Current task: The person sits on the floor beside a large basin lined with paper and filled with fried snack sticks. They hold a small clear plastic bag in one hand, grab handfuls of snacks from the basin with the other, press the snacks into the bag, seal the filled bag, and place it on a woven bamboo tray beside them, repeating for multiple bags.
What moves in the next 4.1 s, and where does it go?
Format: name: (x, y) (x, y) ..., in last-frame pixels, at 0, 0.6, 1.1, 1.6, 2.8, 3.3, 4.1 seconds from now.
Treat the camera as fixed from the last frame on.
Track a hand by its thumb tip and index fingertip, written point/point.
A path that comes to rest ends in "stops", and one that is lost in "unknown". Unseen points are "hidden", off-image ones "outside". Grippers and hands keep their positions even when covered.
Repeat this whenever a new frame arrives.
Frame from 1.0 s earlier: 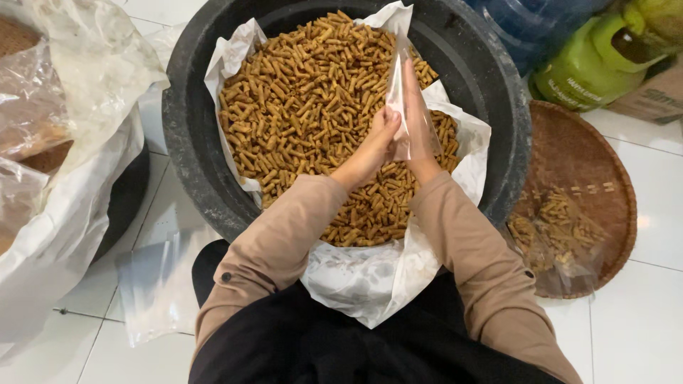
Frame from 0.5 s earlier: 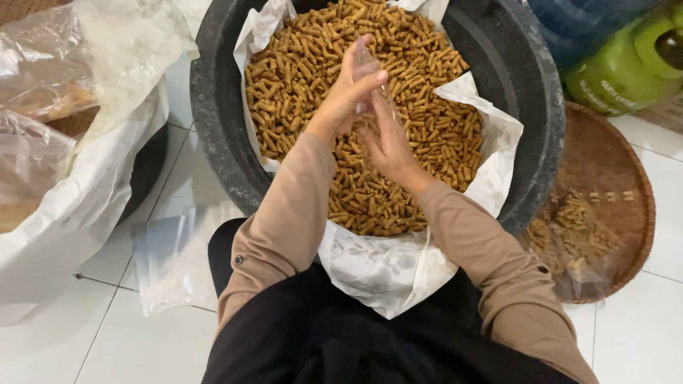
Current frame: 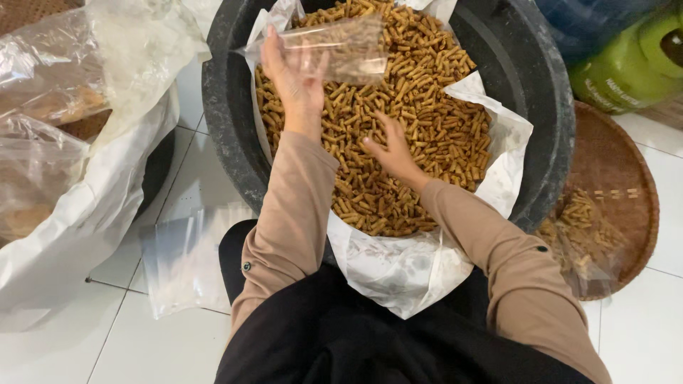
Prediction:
small clear plastic bag: (326, 51) (348, 42) (349, 44) (348, 59) (320, 33) (325, 31) (305, 43)
handful of fried snack sticks: hidden hidden (350, 166) (444, 24) (319, 50) (319, 56) hidden
left hand: (274, 34)/(267, 36) (294, 50)/(324, 51) (293, 56)/(320, 50) (301, 64)/(314, 71) (273, 68)/(307, 39) (273, 67)/(309, 43) (257, 70)/(286, 48)
right hand: (366, 140)/(377, 113) (326, 201)/(320, 171) (339, 177)/(341, 155) outside (361, 76)/(365, 69) (334, 190)/(331, 158) (370, 185)/(361, 178)

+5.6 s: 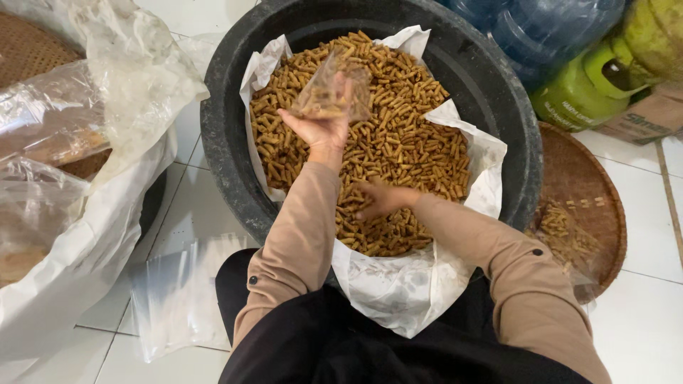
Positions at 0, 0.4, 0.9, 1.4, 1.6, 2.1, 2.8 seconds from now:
small clear plastic bag: (333, 87) (333, 83) (343, 86) (354, 93) (386, 105) (661, 197) (609, 248)
few fried snack sticks: hidden (377, 202) (374, 49) hidden hidden hidden hidden
left hand: (277, 109)/(314, 76) (274, 121)/(303, 96) (282, 119)/(313, 97) (304, 94)/(328, 83) (371, 97)/(384, 98) (374, 196)/(360, 175) (353, 196)/(338, 175)
right hand: (357, 221)/(351, 185) (381, 216)/(376, 209) (368, 63)/(368, 53) (385, 104)/(395, 89) (399, 148)/(390, 119) (641, 208)/(656, 186) (612, 255)/(627, 238)

